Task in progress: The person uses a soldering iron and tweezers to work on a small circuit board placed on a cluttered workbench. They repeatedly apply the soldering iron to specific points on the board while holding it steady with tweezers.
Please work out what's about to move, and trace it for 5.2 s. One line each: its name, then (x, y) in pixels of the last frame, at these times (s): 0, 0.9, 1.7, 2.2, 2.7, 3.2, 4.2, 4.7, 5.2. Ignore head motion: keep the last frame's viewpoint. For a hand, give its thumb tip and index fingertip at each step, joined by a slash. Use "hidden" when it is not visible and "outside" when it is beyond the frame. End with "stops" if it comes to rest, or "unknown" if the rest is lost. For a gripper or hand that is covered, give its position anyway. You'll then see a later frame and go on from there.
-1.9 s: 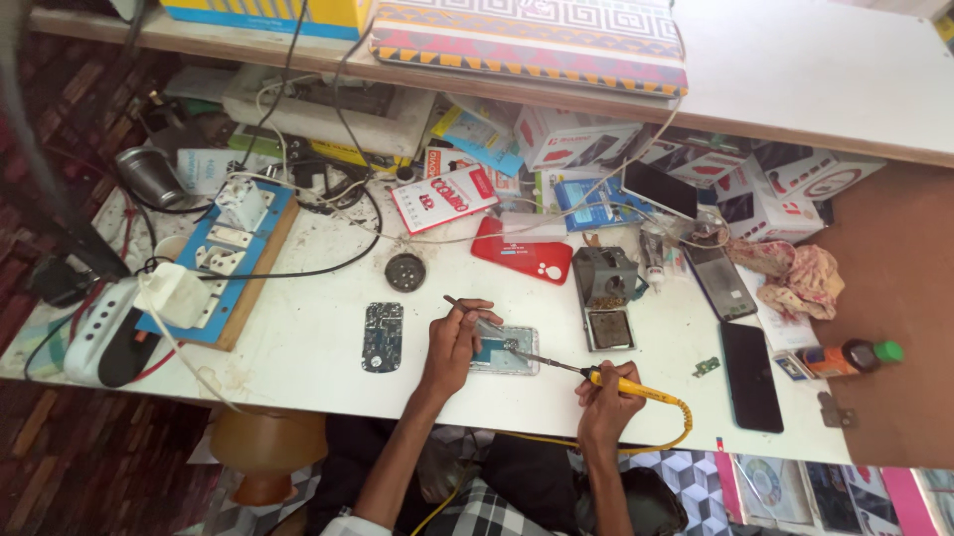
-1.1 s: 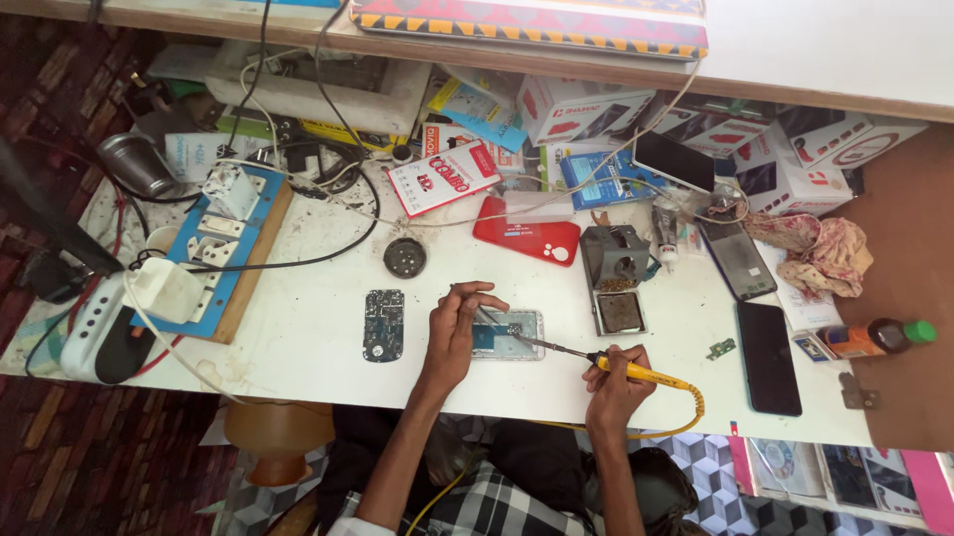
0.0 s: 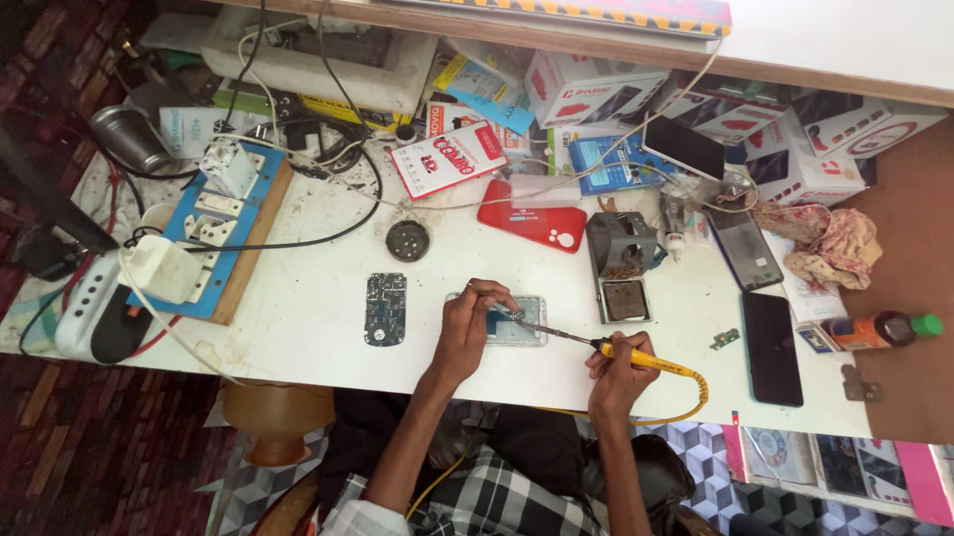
right hand: (618, 332)/(616, 352) (611, 334)/(607, 353) (632, 335)/(617, 342) (628, 331)/(618, 331) (623, 332)/(615, 351) (612, 329)/(604, 345) (612, 327)/(605, 344) (611, 325)/(604, 341) (618, 327)/(612, 342)

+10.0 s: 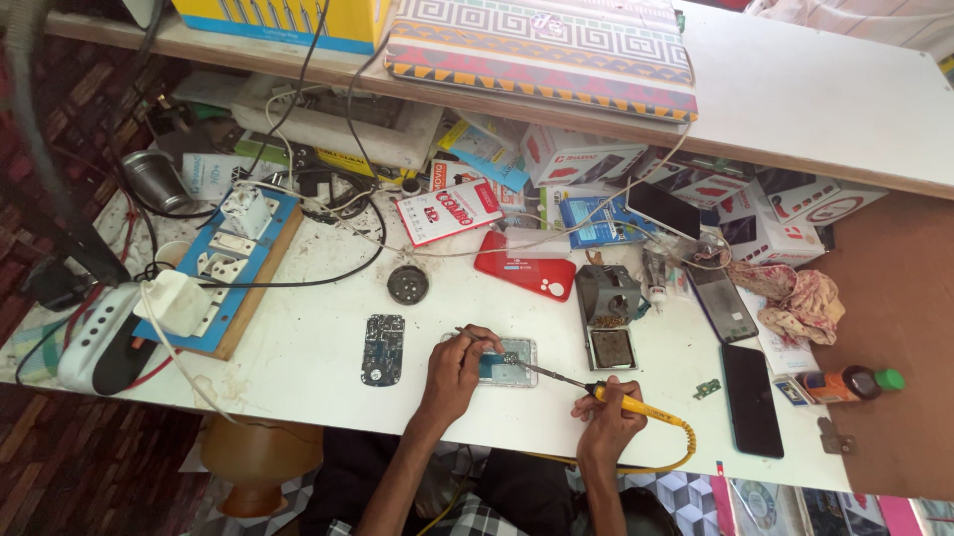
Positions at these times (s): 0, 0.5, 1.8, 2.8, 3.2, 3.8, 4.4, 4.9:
yellow soldering iron: (599, 392) (601, 393) (604, 388) (617, 402) (614, 399) (610, 394) (598, 388) (598, 381)
metal tweezers: (480, 341) (479, 340) (482, 341) (487, 347) (485, 347) (484, 345) (482, 342) (487, 319)
left hand: (481, 341)/(494, 343) (477, 341)/(491, 345) (480, 341)/(494, 346) (485, 345)/(498, 350) (488, 343)/(501, 347) (483, 343)/(496, 348) (480, 337)/(491, 340) (491, 315)/(507, 325)
right hand: (614, 376)/(607, 393) (617, 378)/(608, 394) (619, 374)/(612, 391) (632, 385)/(627, 406) (629, 382)/(623, 401) (623, 377)/(617, 394) (612, 375)/(604, 392) (612, 370)/(603, 384)

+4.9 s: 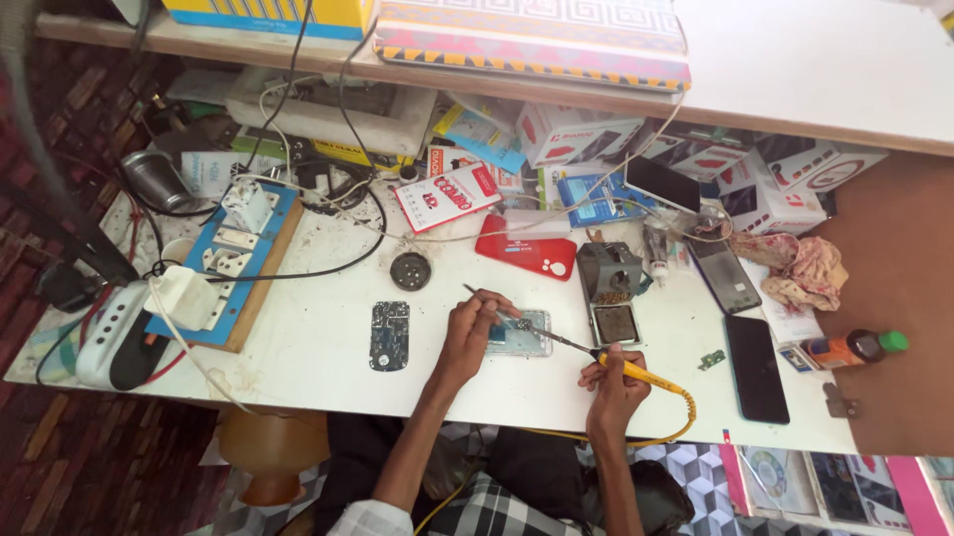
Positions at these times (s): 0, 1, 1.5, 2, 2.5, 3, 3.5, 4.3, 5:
yellow soldering iron: (604, 359) (601, 358) (601, 354) (601, 355) (603, 354) (602, 355) (604, 358) (624, 362) (615, 362)
metal tweezers: (490, 302) (488, 308) (441, 304) (450, 296) (451, 297) (485, 288) (493, 302) stops
left hand: (494, 298)/(511, 307) (490, 305)/(507, 311) (444, 298)/(456, 297) (453, 289)/(466, 291) (452, 293)/(466, 294) (488, 286)/(500, 277) (494, 297)/(505, 293) (497, 300)/(510, 297) (490, 302)/(502, 300)
right hand: (618, 347)/(609, 361) (614, 346)/(607, 361) (614, 342)/(607, 356) (611, 343)/(604, 357) (614, 342)/(608, 356) (615, 341)/(607, 356) (617, 346)/(608, 359) (641, 356)/(627, 362) (625, 354)/(618, 364)

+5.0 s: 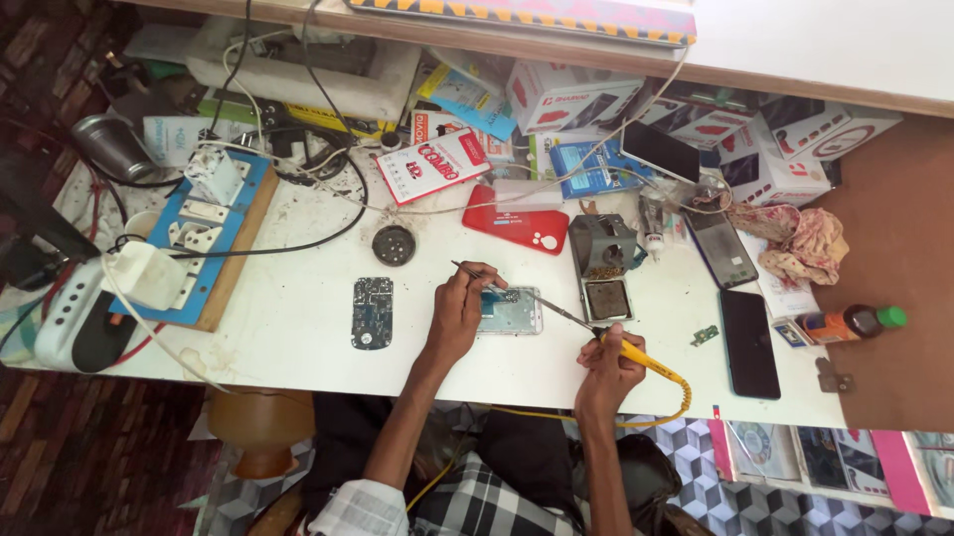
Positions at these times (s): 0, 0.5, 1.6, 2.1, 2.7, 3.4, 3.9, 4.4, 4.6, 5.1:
right hand: (617, 329)/(609, 339) (608, 332)/(599, 341) (631, 312)/(625, 326) (612, 315)/(606, 331) (605, 318)/(600, 336) (602, 320)/(599, 334) (610, 323)/(605, 339) stops

